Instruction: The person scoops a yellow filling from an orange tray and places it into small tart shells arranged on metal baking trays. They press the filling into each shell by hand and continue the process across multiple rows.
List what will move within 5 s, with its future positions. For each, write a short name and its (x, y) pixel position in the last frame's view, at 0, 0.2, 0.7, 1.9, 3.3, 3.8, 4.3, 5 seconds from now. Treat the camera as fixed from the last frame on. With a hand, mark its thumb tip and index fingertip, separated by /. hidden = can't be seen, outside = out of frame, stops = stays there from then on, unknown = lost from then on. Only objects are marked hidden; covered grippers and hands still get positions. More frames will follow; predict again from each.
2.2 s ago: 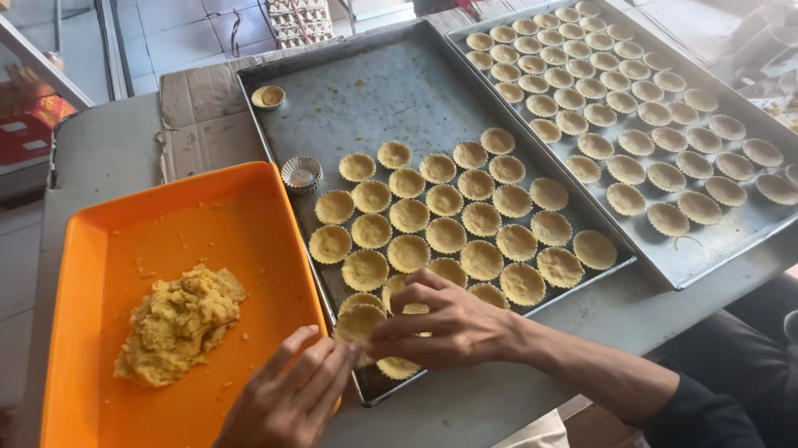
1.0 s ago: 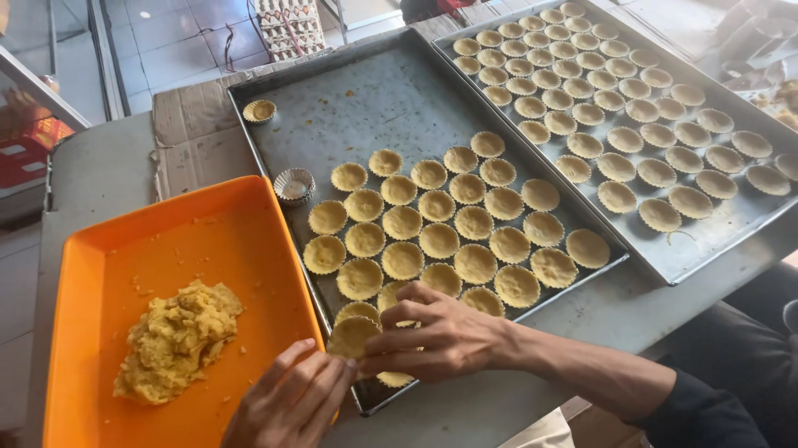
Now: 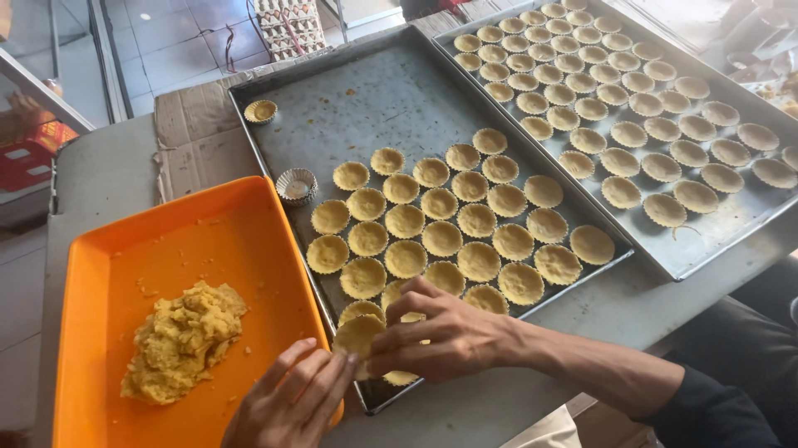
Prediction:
left hand: (337, 388)/(354, 355) (345, 382)/(351, 365) (349, 385)/(355, 363) (342, 380)/(352, 357) (341, 372)/(353, 359) (339, 368)/(354, 363) (344, 370)/(356, 365) (345, 378)/(356, 364)

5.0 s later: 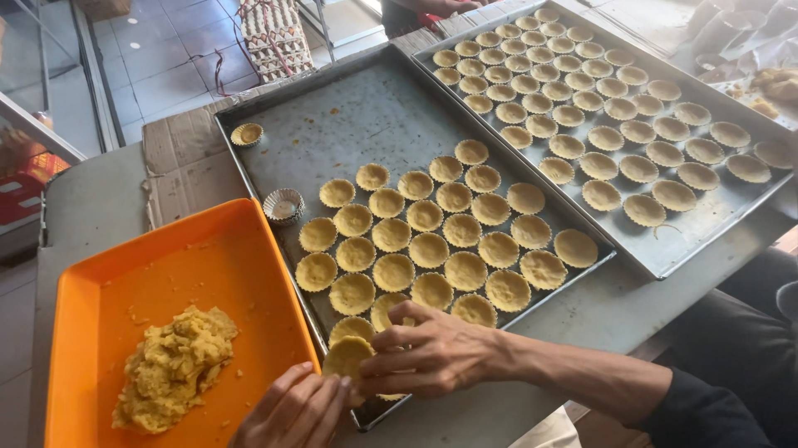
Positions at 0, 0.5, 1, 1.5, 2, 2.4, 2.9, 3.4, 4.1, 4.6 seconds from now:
left hand: (336, 396)/(347, 382) (331, 416)/(344, 380) (337, 419)/(345, 384) (329, 425)/(344, 390) (338, 422)/(345, 391) (332, 426)/(345, 392) (332, 430)/(347, 393) (337, 411)/(346, 393) (337, 413)/(342, 389) (334, 402)/(345, 391)

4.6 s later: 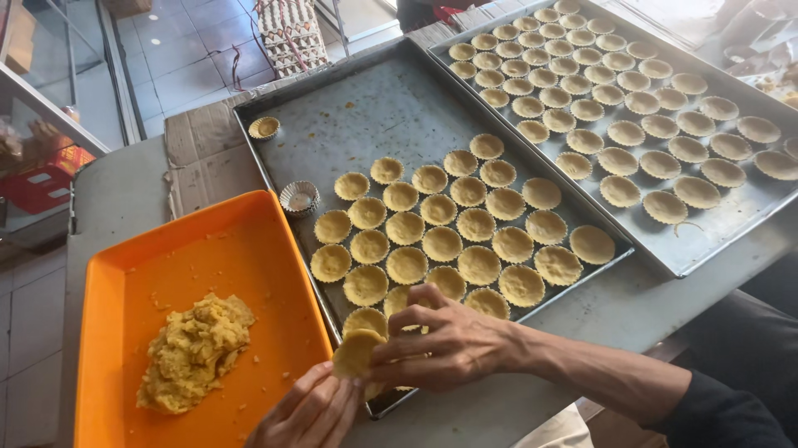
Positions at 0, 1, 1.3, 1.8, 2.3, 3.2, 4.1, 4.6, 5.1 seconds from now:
dough-lined fluted tart mold: (358, 355) (354, 352) (351, 354) (353, 349) (337, 356) (295, 352) (266, 351) (271, 355) (261, 356)
left hand: (347, 389)/(358, 379) (345, 409)/(356, 384) (344, 402)/(349, 387) (341, 396)/(345, 377) (343, 371)/(342, 332) (312, 357)/(310, 332) (279, 347)/(262, 326) (278, 346)/(265, 330) (260, 343)/(249, 332)
right hand: (386, 379)/(370, 375) (388, 372)/(367, 375) (389, 367)/(369, 377) (392, 369)/(374, 370) (382, 384)/(363, 390) (319, 354)/(335, 363) (338, 335)/(326, 350) (290, 350)/(319, 359) (289, 360)/(305, 379)

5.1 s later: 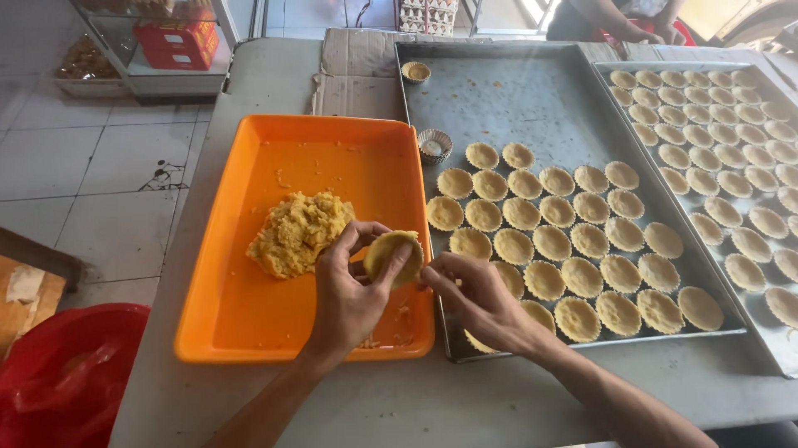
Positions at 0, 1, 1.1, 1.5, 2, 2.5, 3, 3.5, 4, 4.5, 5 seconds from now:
dough-lined fluted tart mold: (394, 259) (388, 253) (385, 251) (367, 240) (374, 246) (372, 243) (369, 240) (368, 237) (375, 242) (373, 239) (370, 245)
left hand: (403, 246)/(388, 235) (378, 235)/(383, 221) (372, 234)/(379, 217) (364, 229)/(363, 203) (390, 240)/(380, 219) (375, 227)/(376, 221) (367, 226)/(368, 214) (362, 224)/(363, 212) (374, 228)/(374, 216) (378, 226)/(371, 213) (380, 230)/(375, 222)
right hand: (424, 272)/(421, 296) (420, 263)/(418, 301) (419, 254)/(422, 300) (423, 271)/(402, 291) (385, 256)/(395, 275) (398, 272)/(397, 285) (408, 266)/(395, 277) (413, 253)/(399, 272) (396, 250)/(402, 268) (409, 252)/(401, 274) (400, 255)/(406, 268)

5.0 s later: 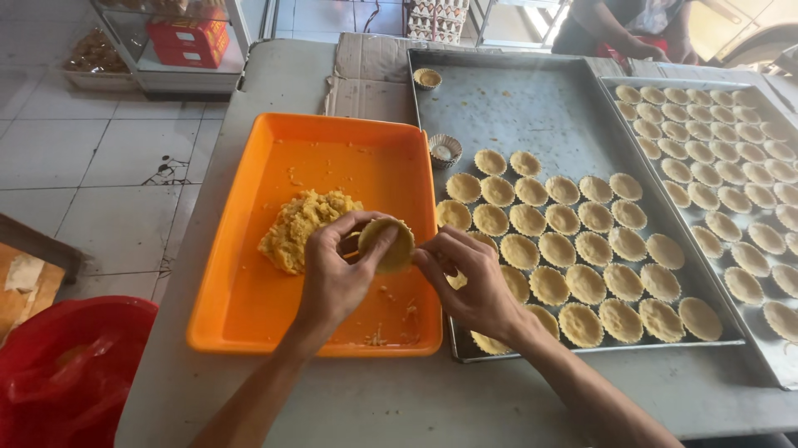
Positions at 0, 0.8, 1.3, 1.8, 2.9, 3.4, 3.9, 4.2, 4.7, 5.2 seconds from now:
dough-lined fluted tart mold: (385, 244) (373, 233) (383, 243) (376, 235) (362, 220) (365, 224) (358, 223) (347, 219) (315, 208) (354, 218)
left hand: (396, 229)/(390, 221) (373, 215)/(368, 200) (389, 226)/(382, 217) (377, 219)/(370, 210) (353, 204)/(345, 197) (359, 204)/(351, 198) (357, 204)/(346, 195) (350, 199)/(340, 191) (324, 185)/(317, 176) (335, 186)/(350, 186)
right hand: (415, 254)/(420, 267) (393, 279)/(387, 270) (402, 254)/(403, 266) (388, 281)/(386, 274) (411, 269)/(391, 248) (442, 289)/(431, 280) (413, 316)/(390, 284) (388, 305)/(384, 296) (359, 301)/(348, 290) (383, 267)/(383, 213)

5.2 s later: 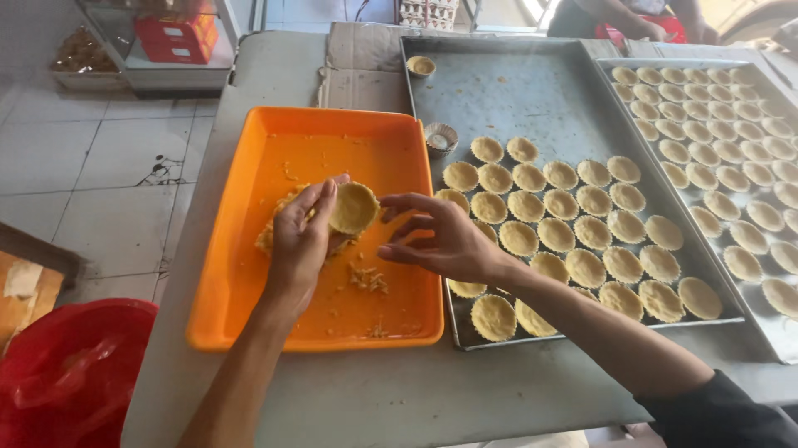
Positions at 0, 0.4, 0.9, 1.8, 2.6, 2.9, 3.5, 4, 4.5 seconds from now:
dough-lined fluted tart mold: (350, 208) (430, 206) (646, 94) (576, 130) stops
empty fluted metal tart mold: (439, 138) (439, 138) (439, 138) (439, 138) (442, 123) (420, 158) (416, 255) (417, 265) (415, 271)
left hand: (331, 177)/(346, 176) (388, 216)/(381, 186) (420, 264)/(401, 234) (421, 266)/(398, 238) (322, 202)/(304, 197) (355, 242)/(336, 200) (353, 239)/(349, 197) (352, 242)/(350, 230) (349, 197)/(352, 188)
right hand: (382, 257)/(380, 203) (423, 214)/(410, 201) (573, 133)/(572, 132) (535, 114)/(541, 115) (451, 108)/(450, 107) (440, 153)/(438, 136) (435, 266)/(412, 216) (425, 280)/(413, 237) (424, 285)/(413, 244)

